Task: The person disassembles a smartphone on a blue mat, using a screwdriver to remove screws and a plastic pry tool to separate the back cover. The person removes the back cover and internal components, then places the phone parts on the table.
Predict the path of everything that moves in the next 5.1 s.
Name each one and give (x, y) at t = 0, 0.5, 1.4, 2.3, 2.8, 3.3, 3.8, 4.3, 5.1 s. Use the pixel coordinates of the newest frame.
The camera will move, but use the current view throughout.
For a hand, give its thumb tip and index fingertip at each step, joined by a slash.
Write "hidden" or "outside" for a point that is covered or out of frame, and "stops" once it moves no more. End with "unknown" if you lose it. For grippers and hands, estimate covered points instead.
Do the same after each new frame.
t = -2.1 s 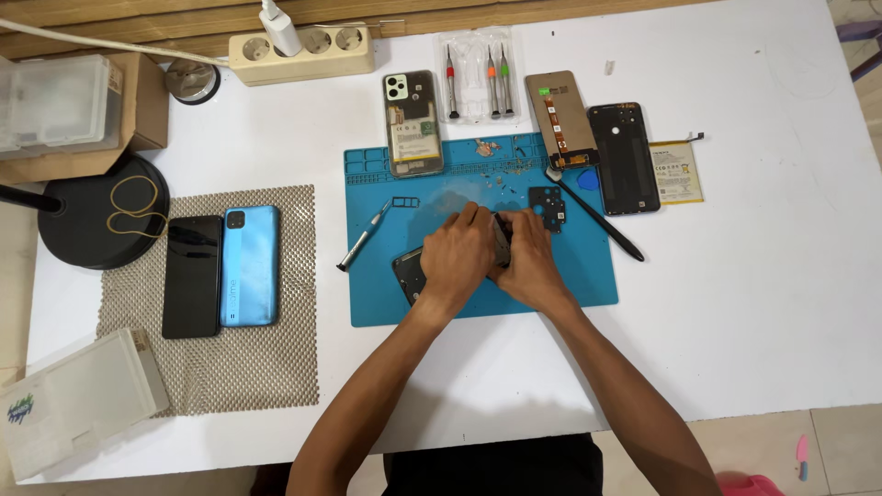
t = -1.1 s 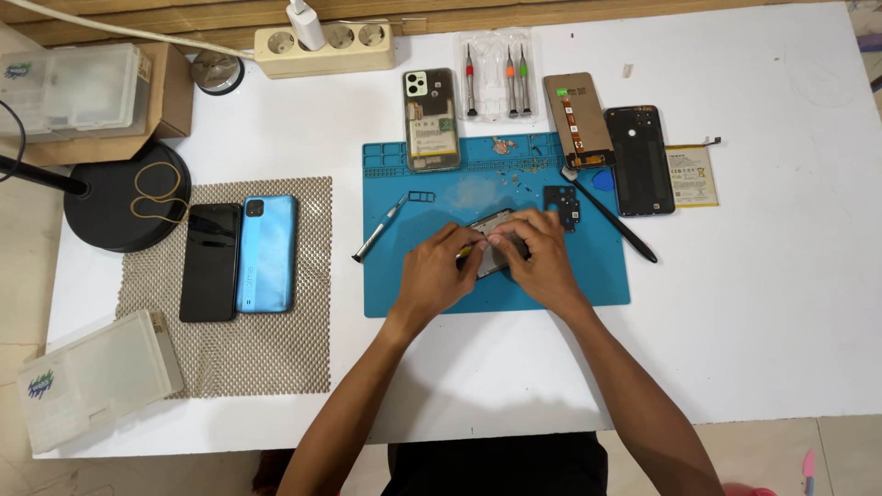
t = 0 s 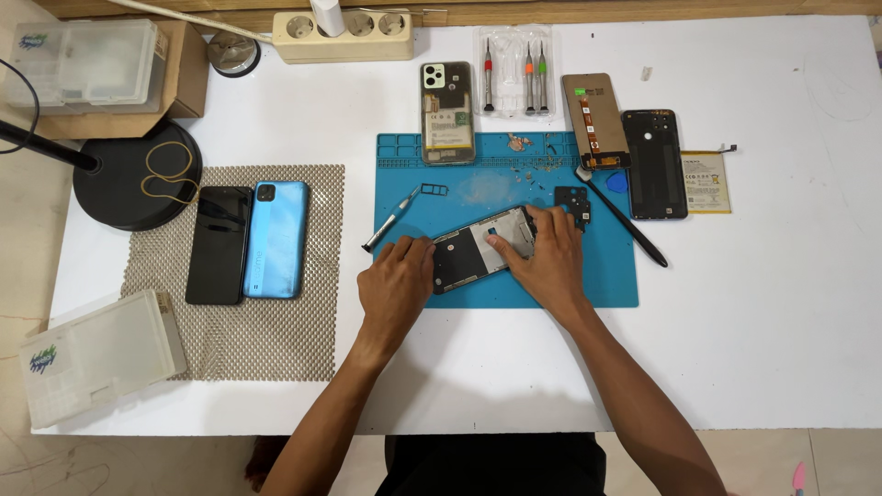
left hand: (429, 247)/(424, 248) (445, 244)/(445, 242) (502, 221)/(503, 220) (519, 229)/(511, 232) (424, 235)/(420, 236) (414, 254)/(411, 255) (421, 247)/(413, 259) (419, 247)/(406, 253) (416, 246)/(403, 255)
right hand: (489, 243)/(529, 213) (491, 242)/(530, 209) (505, 260)/(527, 209) (508, 259)/(528, 210) (497, 250)/(534, 205) (478, 262)/(522, 214) stops

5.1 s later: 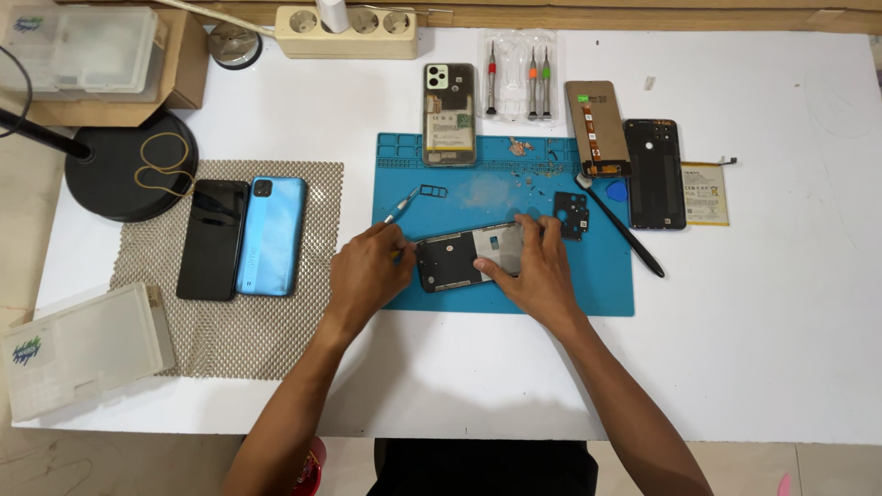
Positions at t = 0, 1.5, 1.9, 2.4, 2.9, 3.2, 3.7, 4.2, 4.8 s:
left hand: (412, 246)/(399, 255) (423, 244)/(409, 251) (417, 248)/(405, 257) (414, 250)/(399, 258) (416, 247)/(401, 256) (418, 245)/(403, 254) (414, 246)/(401, 255) (423, 243)/(412, 253) (430, 241)/(418, 250)

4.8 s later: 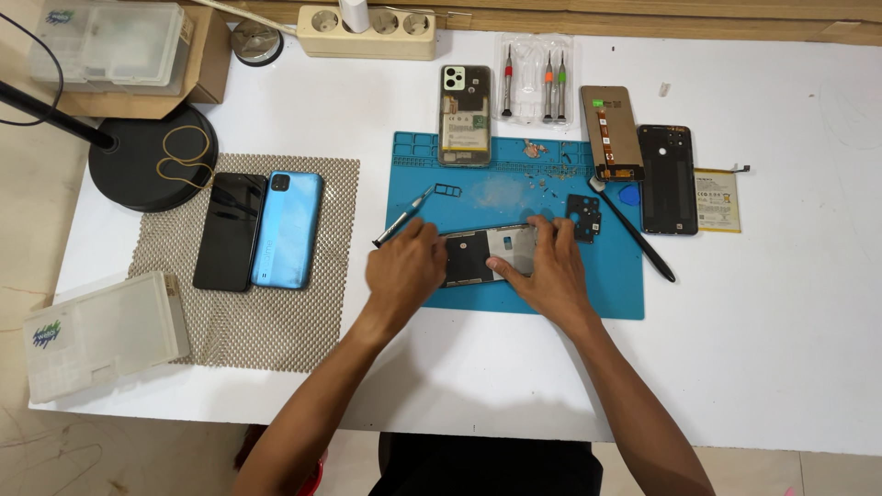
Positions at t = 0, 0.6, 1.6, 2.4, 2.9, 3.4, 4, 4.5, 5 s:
left hand: (441, 239)/(428, 248) (470, 236)/(460, 242) (469, 239)/(455, 247) (507, 232)/(495, 234) (503, 235)/(492, 234) (526, 235)/(518, 234) (448, 235)/(437, 240) (420, 247)/(418, 251) (424, 253)/(420, 245)

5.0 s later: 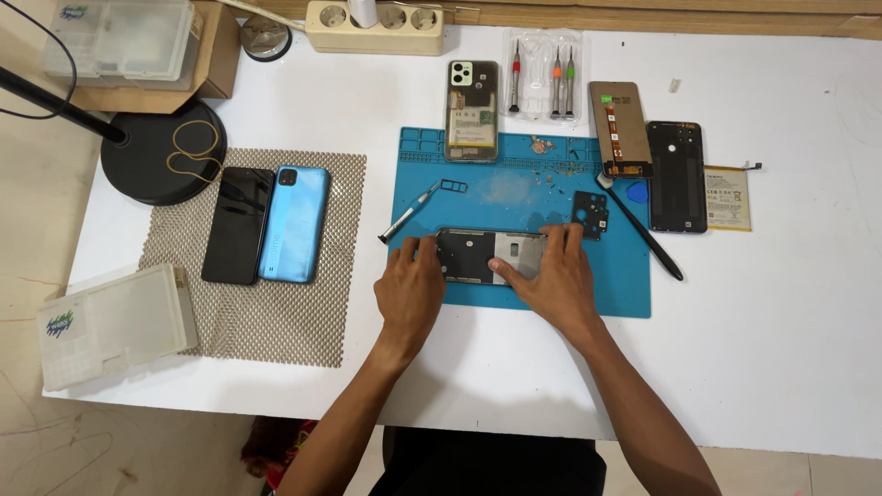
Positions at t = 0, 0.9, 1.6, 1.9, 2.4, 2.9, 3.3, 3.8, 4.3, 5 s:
left hand: (431, 251)/(427, 242) (426, 263)/(433, 234) (428, 258)/(431, 230) (429, 252)/(435, 228) (428, 250)/(435, 230) (425, 264)/(428, 233) (434, 264)/(432, 234) (435, 272)/(432, 235) (433, 262)/(435, 227) (426, 242)/(441, 227)

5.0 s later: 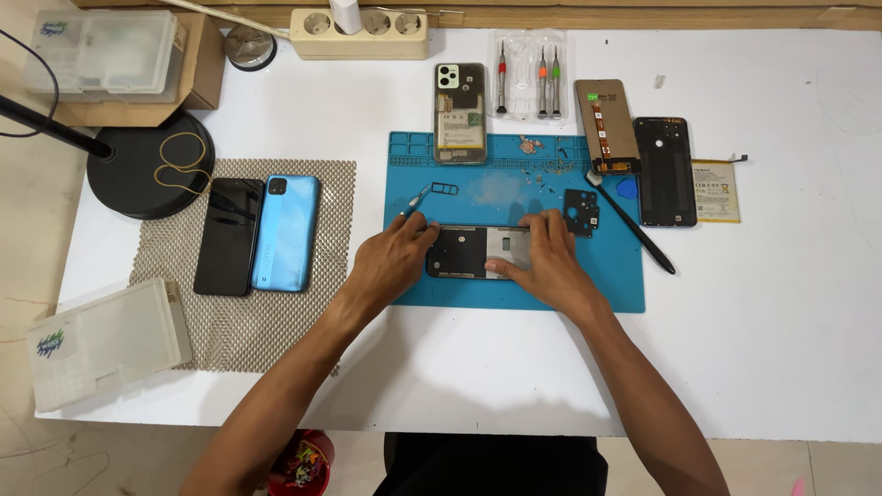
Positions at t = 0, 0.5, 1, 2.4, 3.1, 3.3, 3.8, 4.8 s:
silver screwdriver with yellow band: hidden hidden hidden hidden hidden hidden (431, 231) (416, 283)
left hand: (415, 241)/(430, 225) (467, 255)/(476, 230) (444, 244)/(455, 225) (510, 246)/(522, 229) (474, 236)/(470, 209) (460, 237)/(461, 222) (443, 234)/(444, 233) (430, 273)/(427, 264)
right hand: (484, 269)/(522, 226) (486, 273)/(525, 219) (484, 269)/(529, 220) (504, 268)/(548, 229) (508, 267)/(555, 232) (524, 256)/(544, 252) (526, 238)/(549, 219) (483, 237)/(482, 233)

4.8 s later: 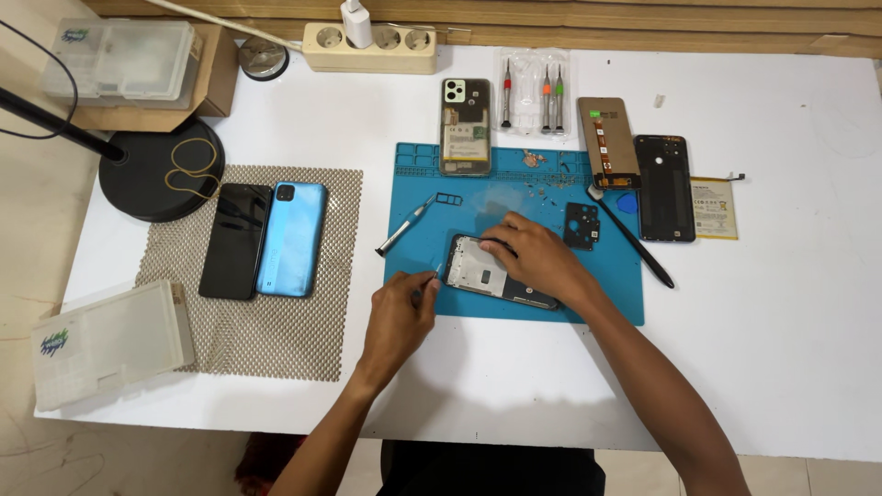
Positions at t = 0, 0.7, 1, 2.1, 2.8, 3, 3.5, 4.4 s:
silver screwdriver with yellow band: (420, 293) (436, 307) (454, 318) (498, 211) (496, 212) (496, 214) (506, 211) (411, 241)
left hand: (435, 283)/(432, 274) (447, 295)/(437, 286) (467, 305)/(453, 274) (451, 292)/(455, 229) (451, 290)/(453, 233) (450, 291)/(452, 235) (457, 282)/(458, 222) (419, 207)/(434, 208)
right hand: (488, 250)/(486, 245) (463, 304)/(463, 255) (469, 304)/(450, 285) (489, 212)/(502, 204) (483, 217)/(496, 206) (483, 218)/(494, 207) (497, 214)/(508, 205) (464, 289)/(461, 240)

